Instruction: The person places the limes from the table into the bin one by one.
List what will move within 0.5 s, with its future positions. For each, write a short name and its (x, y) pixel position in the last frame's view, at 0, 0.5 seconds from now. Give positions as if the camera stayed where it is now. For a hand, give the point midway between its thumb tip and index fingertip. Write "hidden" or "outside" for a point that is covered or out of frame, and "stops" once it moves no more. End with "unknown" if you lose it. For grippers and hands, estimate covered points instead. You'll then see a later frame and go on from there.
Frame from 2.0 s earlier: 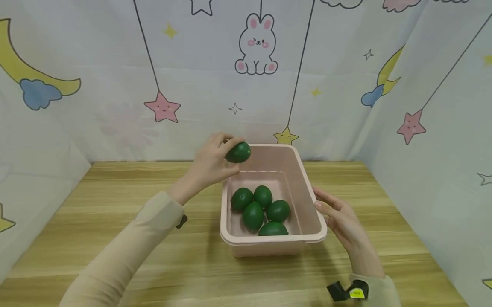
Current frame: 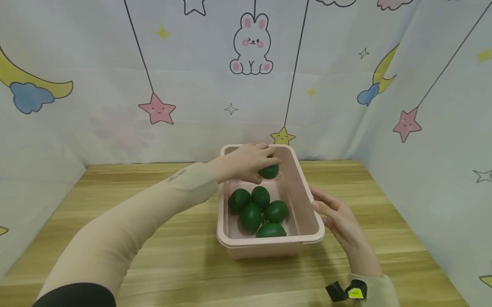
green lime: (268, 169) (270, 183)

